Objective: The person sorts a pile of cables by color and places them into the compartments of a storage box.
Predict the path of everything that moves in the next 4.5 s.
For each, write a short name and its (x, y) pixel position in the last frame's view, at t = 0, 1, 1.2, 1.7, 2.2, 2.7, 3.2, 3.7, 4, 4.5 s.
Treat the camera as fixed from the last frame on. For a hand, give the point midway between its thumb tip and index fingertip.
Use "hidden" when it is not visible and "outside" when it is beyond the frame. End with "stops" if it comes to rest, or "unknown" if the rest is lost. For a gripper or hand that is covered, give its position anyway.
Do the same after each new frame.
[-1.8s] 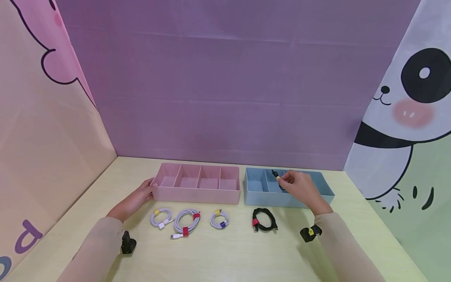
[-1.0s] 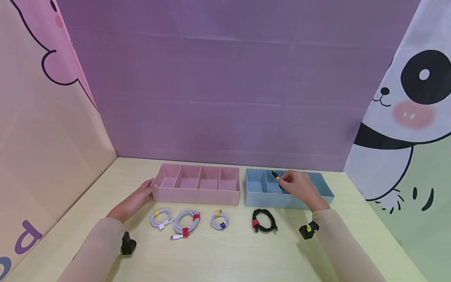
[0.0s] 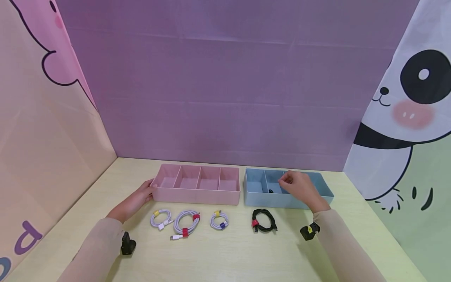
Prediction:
right hand: (272, 182) (271, 188) (271, 189) (272, 194) (270, 198) (267, 203) (264, 207) (263, 210) (262, 212) (260, 214)

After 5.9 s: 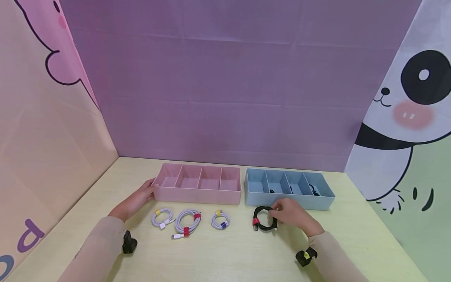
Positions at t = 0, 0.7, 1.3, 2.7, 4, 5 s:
coiled black cable with red tie: (265, 219) (263, 216) (264, 216) (265, 203) (265, 187) (263, 179)
right hand: (263, 211) (261, 207) (261, 207) (263, 195) (264, 180) (262, 173)

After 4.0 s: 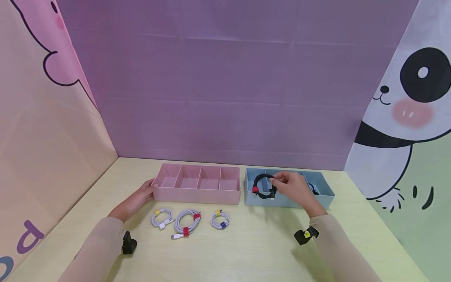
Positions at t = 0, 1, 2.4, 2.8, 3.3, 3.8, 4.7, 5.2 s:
coiled black cable with red tie: (264, 186) (262, 178) (258, 179) (256, 184) stops
right hand: (264, 180) (262, 173) (256, 172) (257, 171) (255, 174) (253, 176) (243, 185) (236, 192)

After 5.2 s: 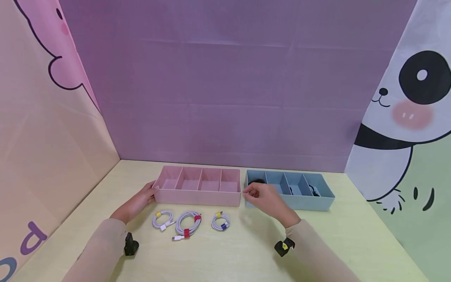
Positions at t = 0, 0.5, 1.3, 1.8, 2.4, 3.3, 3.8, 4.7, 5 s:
small white cable with yellow and blue ties: (221, 222) (221, 222) (221, 222) (221, 222) (220, 222) (221, 222) (220, 222) (221, 212) (221, 208)
right hand: (237, 194) (229, 200) (220, 212) (218, 214) (218, 214) (219, 214) (217, 214) (218, 204) (220, 199)

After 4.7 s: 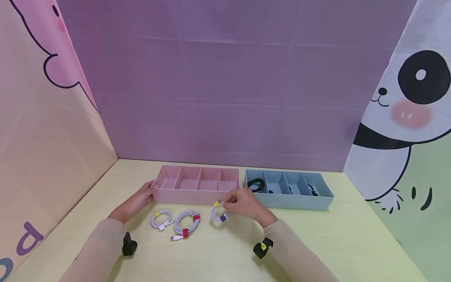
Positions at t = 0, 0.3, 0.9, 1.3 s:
small white cable with yellow and blue ties: (220, 211) (220, 208) (223, 195) (225, 190)
right hand: (217, 203) (219, 199) (221, 188) (224, 185)

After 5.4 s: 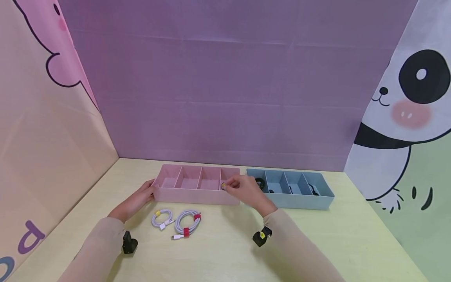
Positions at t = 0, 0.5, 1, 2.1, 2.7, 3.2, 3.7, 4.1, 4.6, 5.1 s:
right hand: (219, 186) (211, 192) (206, 199) (194, 213) (191, 214) (191, 215) (191, 213) (191, 213) (192, 212) (193, 207)

